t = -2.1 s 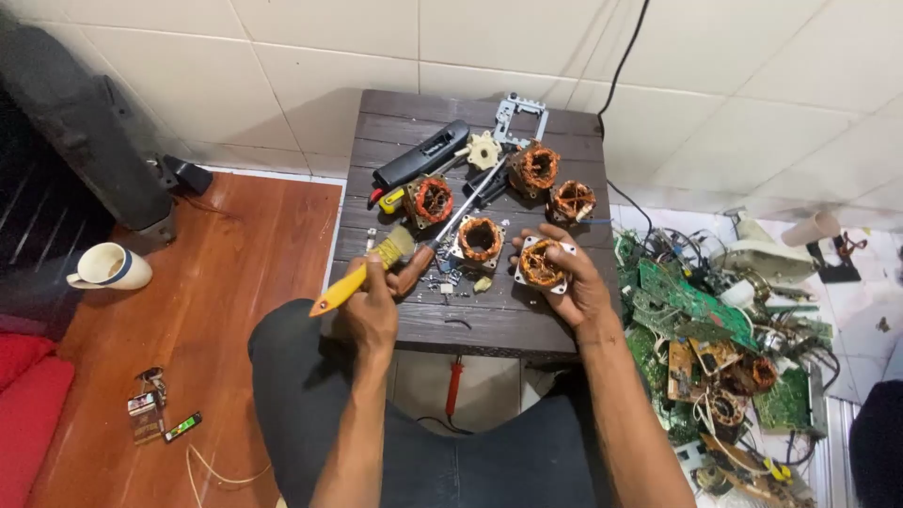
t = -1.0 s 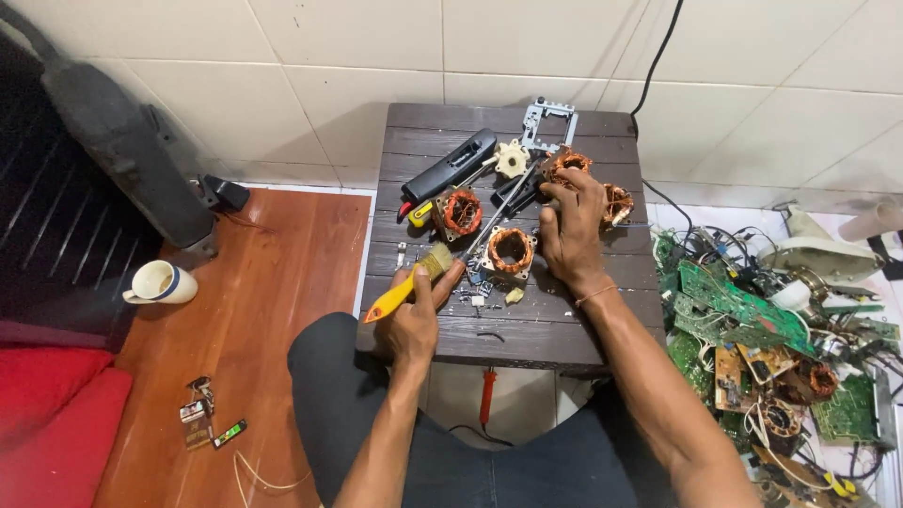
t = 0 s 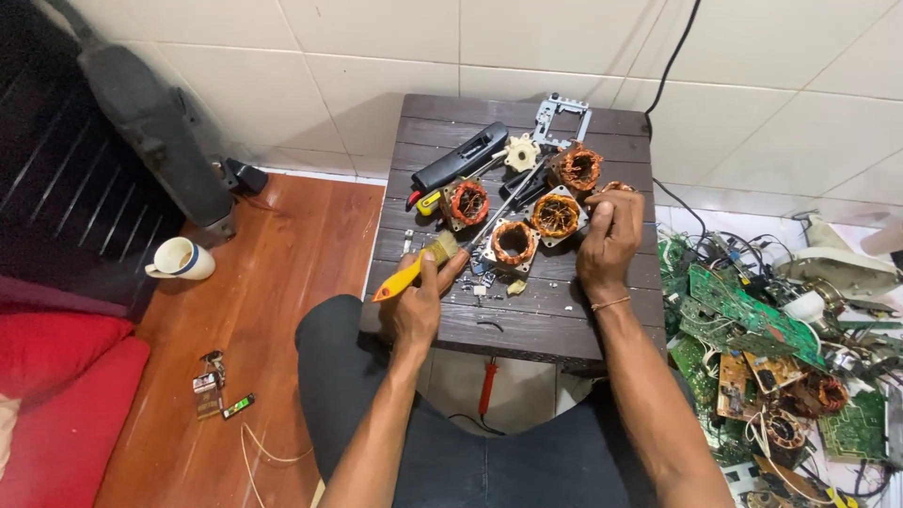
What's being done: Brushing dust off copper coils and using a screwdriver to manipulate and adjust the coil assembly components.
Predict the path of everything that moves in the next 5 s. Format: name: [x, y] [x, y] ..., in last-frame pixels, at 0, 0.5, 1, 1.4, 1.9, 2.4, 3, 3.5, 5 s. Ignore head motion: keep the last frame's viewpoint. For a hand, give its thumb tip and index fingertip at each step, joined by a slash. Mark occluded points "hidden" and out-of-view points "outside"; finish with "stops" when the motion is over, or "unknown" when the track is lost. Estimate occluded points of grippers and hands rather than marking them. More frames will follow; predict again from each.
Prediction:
yellow-handled paintbrush: [416, 268] [414, 268] [414, 258] [380, 252] [394, 250] [437, 235] [448, 224] [443, 184] [476, 222]
left hand: [422, 254]/[434, 270] [426, 254]/[438, 273] [428, 261]/[433, 270] [391, 233]/[410, 257] [397, 239]/[418, 257] [485, 242]/[442, 223] [474, 218]/[467, 231] [450, 168]/[479, 193] [490, 214]/[484, 223]
right hand: [609, 204]/[590, 206] [603, 203]/[586, 209] [604, 202]/[585, 210] [606, 205]/[588, 212] [601, 208]/[591, 218] [612, 203]/[609, 218] [618, 201]/[619, 214] [588, 204]/[590, 213] [577, 219]/[573, 225]

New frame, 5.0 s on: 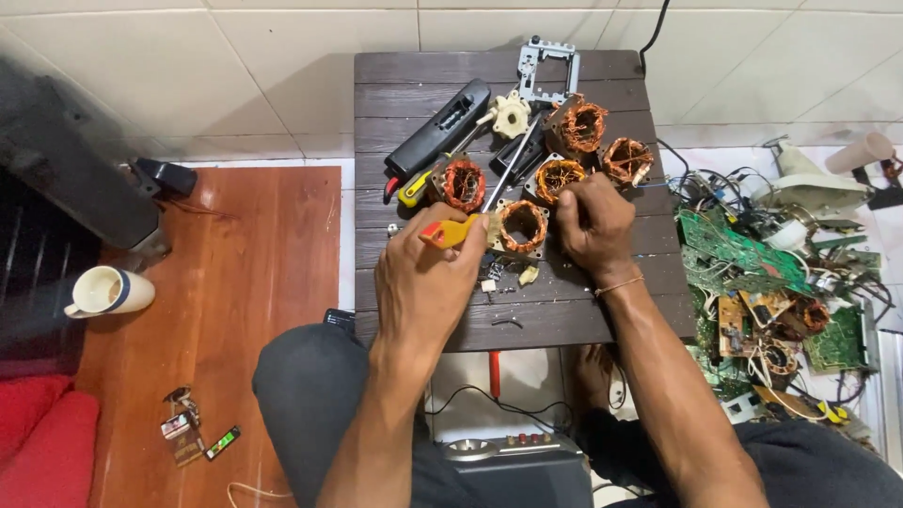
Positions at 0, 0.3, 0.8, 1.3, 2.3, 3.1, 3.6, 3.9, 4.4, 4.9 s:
yellow-handled paintbrush: [461, 233] [493, 233] [519, 210] [514, 217] [514, 205] [527, 212] [536, 218] [524, 213] [504, 193] [479, 175]
left hand: [479, 223]/[470, 231] [513, 229]/[502, 232] [533, 225]/[518, 230] [528, 219]/[506, 236] [531, 205]/[513, 233] [532, 218]/[518, 229] [539, 224]/[526, 224] [535, 226]/[523, 236] [529, 189]/[511, 204] [500, 171]/[479, 188]
right hand: [566, 198]/[561, 204] [549, 207]/[540, 207] [545, 207]/[546, 214] stops

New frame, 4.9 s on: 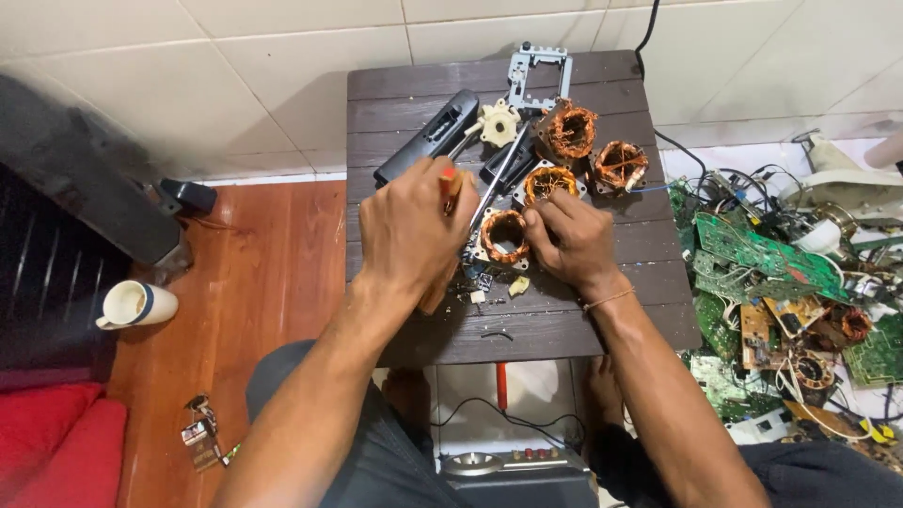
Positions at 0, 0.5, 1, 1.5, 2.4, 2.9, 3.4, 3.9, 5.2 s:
yellow-handled paintbrush: [450, 188] [436, 179] [441, 179] [456, 192] [526, 244] [511, 241] [540, 257] [540, 254] [501, 214]
hollow copper coil stator: [504, 237] [502, 241] [522, 246] [524, 247] [558, 247] [554, 247] [550, 247] stops
left hand: [470, 183]/[451, 200] [456, 171]/[434, 204] [460, 175]/[440, 213] [477, 186]/[456, 224] [546, 237]/[531, 254] [538, 236]/[525, 248] [551, 268]/[552, 262] [551, 265]/[538, 262] [518, 218]/[502, 224]
right hand: [528, 212]/[535, 224] [477, 261]/[500, 217] [509, 272]/[508, 225] [533, 270]/[528, 217] [560, 265]/[561, 228] stops

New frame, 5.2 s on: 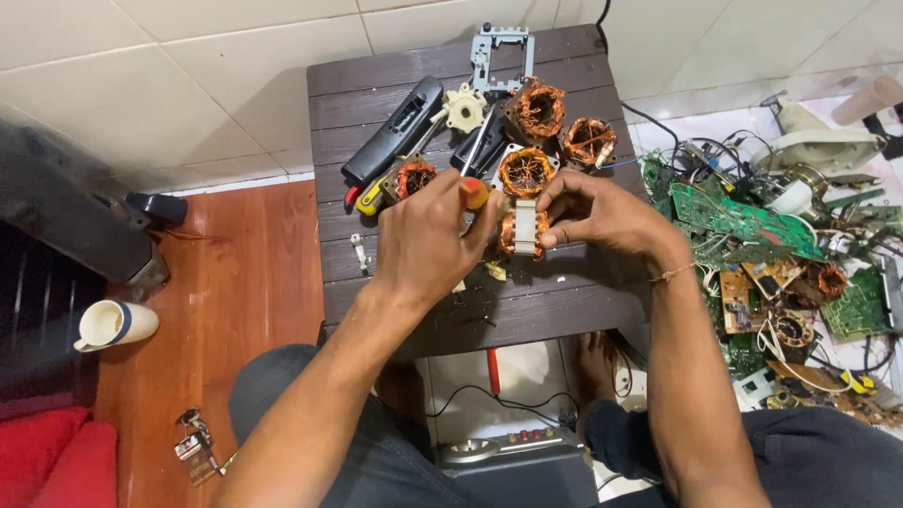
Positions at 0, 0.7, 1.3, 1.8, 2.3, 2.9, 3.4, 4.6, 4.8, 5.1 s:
yellow-handled paintbrush: [477, 198] [479, 192] [497, 200] [448, 182] [489, 205] [507, 223] [496, 226] stops
hollow copper coil stator: [523, 229] [525, 229] [525, 230] [529, 230] [533, 236] [541, 237] [532, 241] [533, 243] [533, 236] [532, 235]
left hand: [494, 200]/[480, 208] [500, 186]/[488, 208] [512, 203]/[497, 209] [465, 201]/[449, 224] [507, 209]/[492, 230] [520, 234]/[514, 240] [514, 225]/[504, 237] [510, 235]/[495, 252] [519, 235]/[517, 235] [519, 232]/[516, 228]
right hand: [540, 248]/[540, 212] [542, 247]/[541, 212] [540, 241]/[537, 206] [550, 251]/[523, 198] [562, 254]/[533, 203] [560, 250]/[537, 202] [562, 252]/[540, 204] [557, 245]/[540, 201] [558, 238]/[539, 203] [557, 247]/[536, 200]

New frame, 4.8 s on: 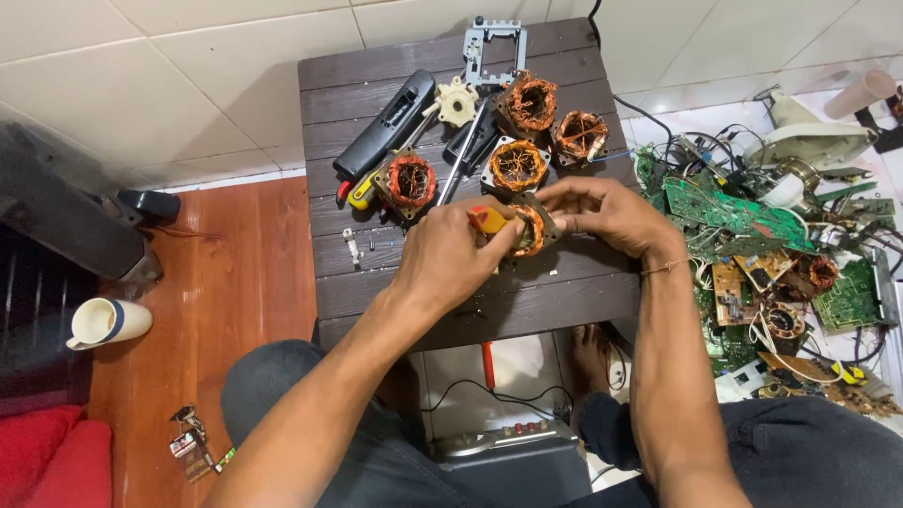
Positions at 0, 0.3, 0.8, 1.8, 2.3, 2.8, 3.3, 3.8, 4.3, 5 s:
yellow-handled paintbrush: [495, 223] [495, 222] [477, 209] [530, 254] [506, 261] [506, 271] [492, 252] [507, 266] [466, 228] [472, 215]
left hand: [515, 224]/[513, 225] [515, 221]/[512, 218] [498, 195]/[496, 219] [555, 242]/[540, 250] [524, 265]/[521, 266] [515, 278]/[521, 267] [508, 262]/[514, 258] [519, 284]/[524, 274] [487, 232]/[489, 229] [492, 213]/[495, 210]
right hand: [553, 230]/[535, 195] [552, 238]/[532, 192] [549, 241]/[532, 191] [552, 238]/[533, 193] [552, 238]/[533, 193] [551, 239]/[534, 196] [550, 233]/[534, 195] [529, 242]/[527, 226] [550, 215]/[539, 212] [546, 225]/[532, 207]

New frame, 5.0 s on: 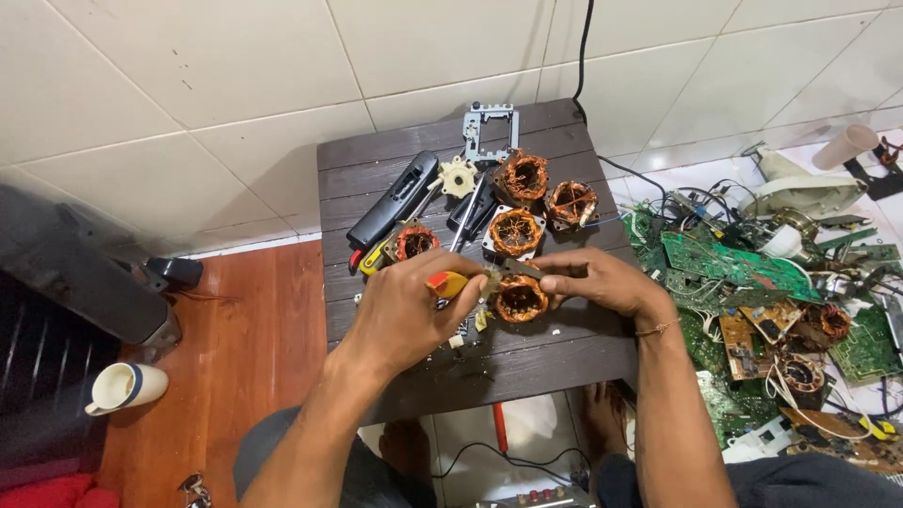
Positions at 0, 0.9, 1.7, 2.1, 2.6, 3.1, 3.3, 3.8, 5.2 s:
yellow-handled paintbrush: [463, 284] [461, 281] [477, 286] [466, 298] [455, 300] [455, 299] [465, 309] [464, 296] [464, 287]
left hand: [480, 281]/[484, 277] [483, 278]/[485, 270] [493, 285]/[501, 276] [486, 286]/[488, 292] [472, 300]/[471, 308] [473, 299]/[474, 301] [481, 315]/[480, 322] [480, 304]/[479, 305] [485, 288]/[492, 278]

